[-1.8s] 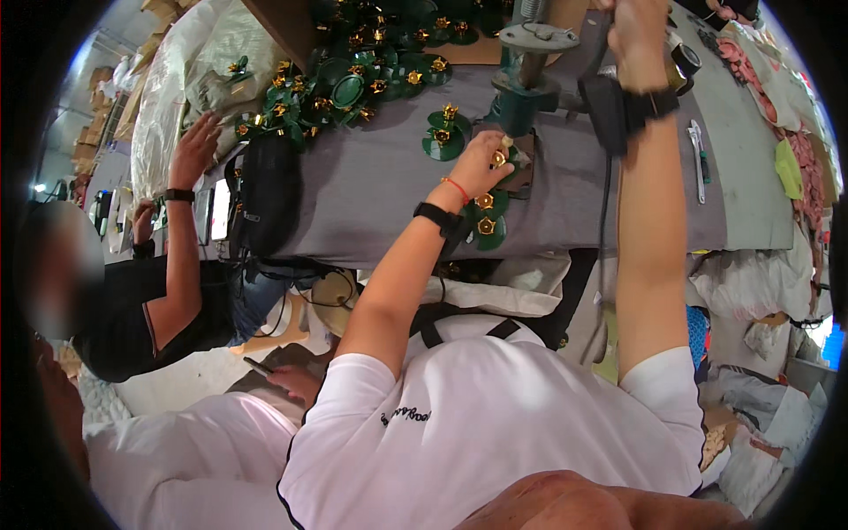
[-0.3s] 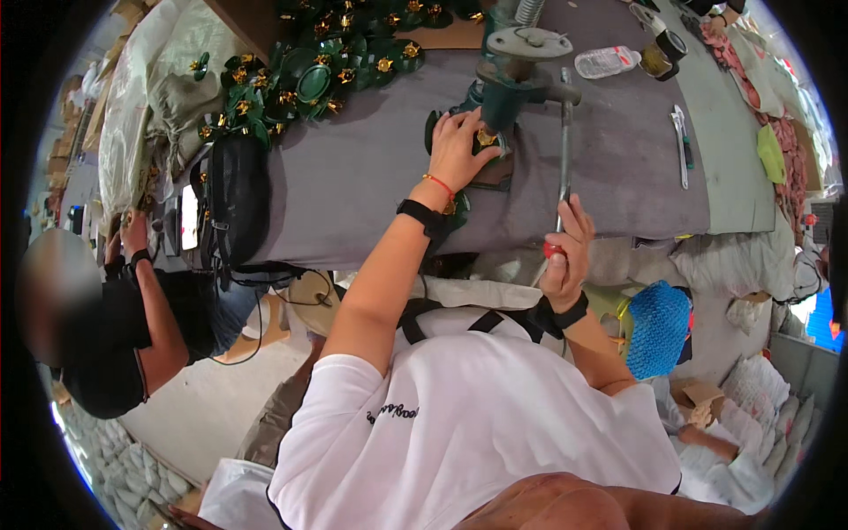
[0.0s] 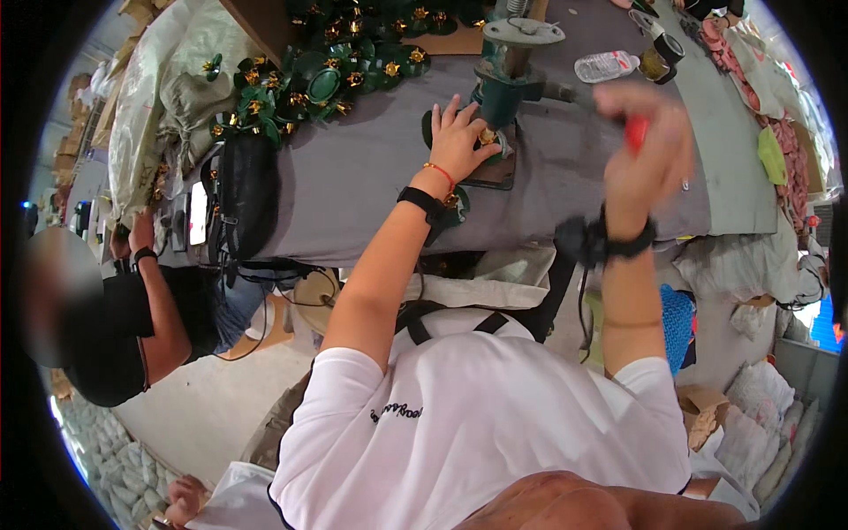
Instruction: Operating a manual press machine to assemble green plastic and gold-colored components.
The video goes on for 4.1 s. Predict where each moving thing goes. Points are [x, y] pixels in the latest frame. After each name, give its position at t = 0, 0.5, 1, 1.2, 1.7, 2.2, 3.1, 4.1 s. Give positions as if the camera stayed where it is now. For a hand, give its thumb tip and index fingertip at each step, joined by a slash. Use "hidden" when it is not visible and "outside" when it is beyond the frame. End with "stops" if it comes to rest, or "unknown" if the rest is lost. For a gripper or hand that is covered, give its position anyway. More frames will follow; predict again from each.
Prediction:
metal press lever with red knob: [603, 109] [584, 45] [580, 51] [578, 48] [593, 37] [586, 23] [602, 79] [580, 43]
green disc with gold cup: [489, 138] [492, 141] [492, 141] [508, 131] [510, 135] [519, 129] stops
green disc with gold cup: [428, 129] [412, 146] [463, 141] [480, 133] [478, 135] [479, 139] [485, 143] [420, 144]
left hand: [495, 147]/[482, 131] [461, 145]/[455, 113] [457, 151]/[448, 131] [480, 145]/[471, 127] [485, 147]/[476, 130] [478, 154]/[471, 134] [487, 155]/[481, 135] [422, 156]/[404, 145]
right hand: [653, 114]/[622, 105] outside outside outside outside outside [646, 41]/[618, 53] outside

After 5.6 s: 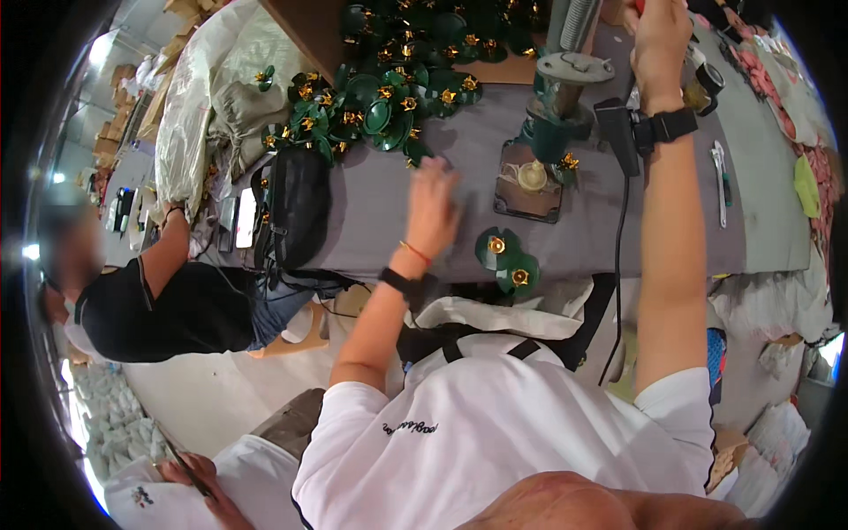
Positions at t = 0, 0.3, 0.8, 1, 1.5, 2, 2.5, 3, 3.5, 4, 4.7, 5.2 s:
metal press lever with red knob: [633, 69] [632, 82] [664, 130] [603, 201] [628, 96] [625, 46] stops
green disc with gold cup: [567, 163] [567, 163] [567, 163] [567, 163] [567, 163] [558, 221] hidden hidden hidden hidden hidden hidden
green disc with gold cup: hidden [500, 161] [555, 178] [544, 174] [534, 200] [510, 291] hidden hidden hidden hidden hidden hidden
bunch of green and gold parts: [305, 117] [305, 117] [305, 117] [305, 117] [305, 117] [305, 117] [305, 117] [305, 117] [331, 114] [386, 142] [406, 176] [406, 176]
left hand: [461, 200]/[461, 181] [470, 160]/[471, 147] [534, 187]/[522, 164] [538, 188]/[523, 162] [521, 189]/[517, 171] [497, 286]/[497, 269] [484, 352]/[461, 341] [304, 131]/[312, 132] [299, 106]/[290, 127] [366, 114]/[359, 124] [363, 58]/[361, 61] [346, 93]/[348, 95]
right hand: outside outside [701, 107]/[672, 103] [591, 275]/[588, 269] [666, 2]/outside [557, 226]/[565, 211] [496, 330]/[489, 313] [586, 217]/[593, 202] [565, 241]/[571, 226] [564, 237]/[571, 223] [574, 250]/[582, 235] [563, 238]/[570, 222]

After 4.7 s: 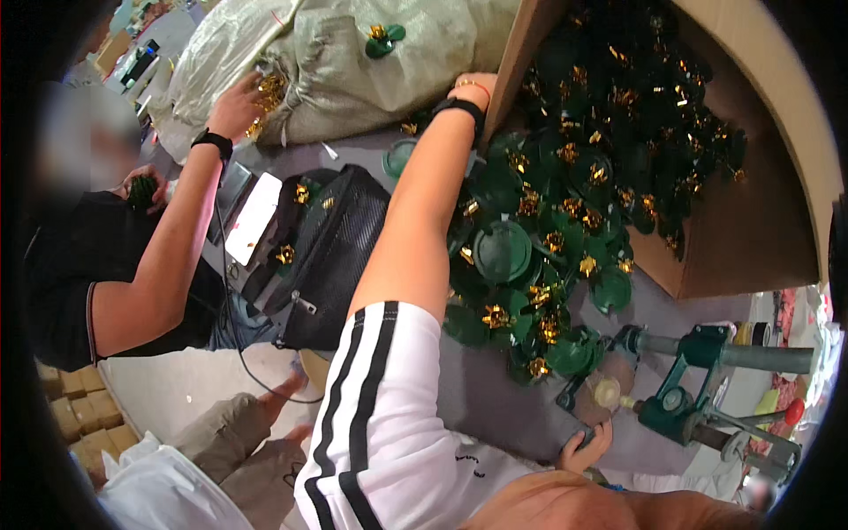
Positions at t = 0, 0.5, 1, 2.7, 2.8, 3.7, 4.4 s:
metal press lever with red knob: [755, 424] [755, 424] [755, 424] [755, 424] [755, 424] [751, 417] [656, 488]
green disc with gold cup: hidden hidden hidden [431, 351] [432, 353] [601, 371] [606, 368]
left hand: [505, 96]/[496, 94] [473, 137]/[469, 135] [427, 128]/[418, 124] [432, 343]/[431, 319] [432, 353]/[431, 329] [601, 387]/[603, 360] [608, 379]/[614, 351]
right hand: [582, 434]/[596, 425] [581, 423]/[596, 414] [579, 422]/[592, 414] [577, 418]/[592, 411] [577, 418]/[592, 410] [822, 357]/[809, 343] [611, 502]/[617, 495]

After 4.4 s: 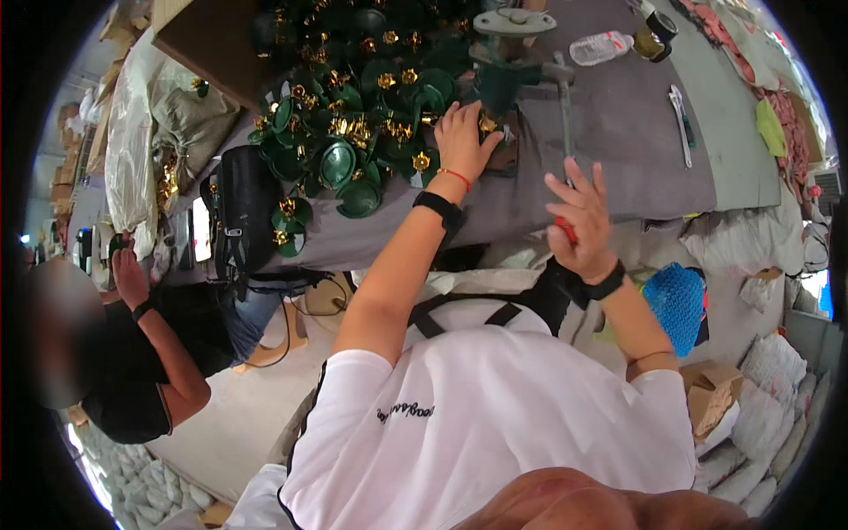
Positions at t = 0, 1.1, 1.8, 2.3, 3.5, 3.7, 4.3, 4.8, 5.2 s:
metal press lever with red knob: [567, 146] [594, 38] [601, 123] [592, 25] [582, 33] [609, 45] [589, 31] [582, 16] [584, 10]
green disc with gold cup: [421, 166] [433, 176] [487, 133] [491, 133] hidden hidden hidden hidden hidden
left hand: [500, 134]/[478, 110] [436, 192]/[432, 178] [490, 140]/[468, 107] [499, 146]/[488, 130] [490, 138]/[476, 121] [493, 140]/[476, 118] [499, 137]/[487, 120] [403, 198]/[384, 176] [369, 150]/[358, 132]
right hand: [561, 212]/[560, 200] outside [622, 125]/[596, 120] outside outside [646, 1]/[607, 3] outside outside outside

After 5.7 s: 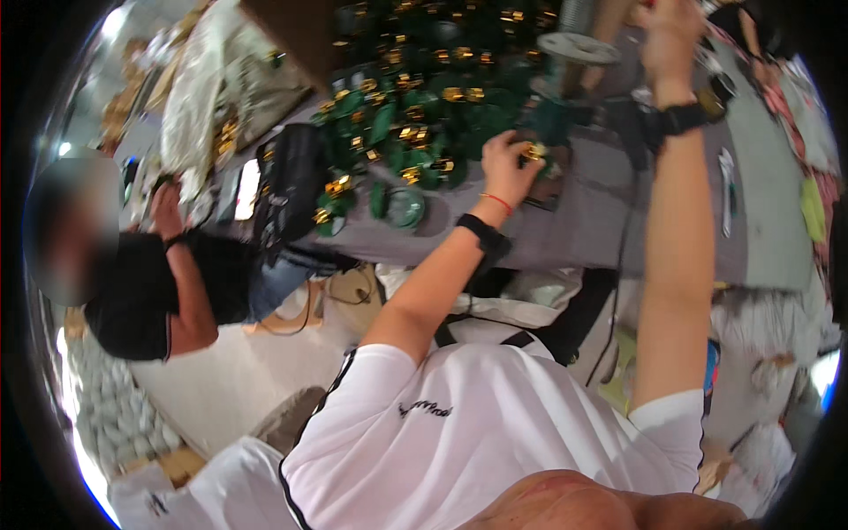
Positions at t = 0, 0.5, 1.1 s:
metal press lever with red knob: [641, 66] [608, 177] [639, 75]
green disc with gold cup: [533, 154] [539, 164] [510, 223]
left hand: [540, 163]/[529, 147] [547, 174]/[535, 149] [516, 201]/[504, 166]
right hand: outside [586, 255]/[580, 253] outside

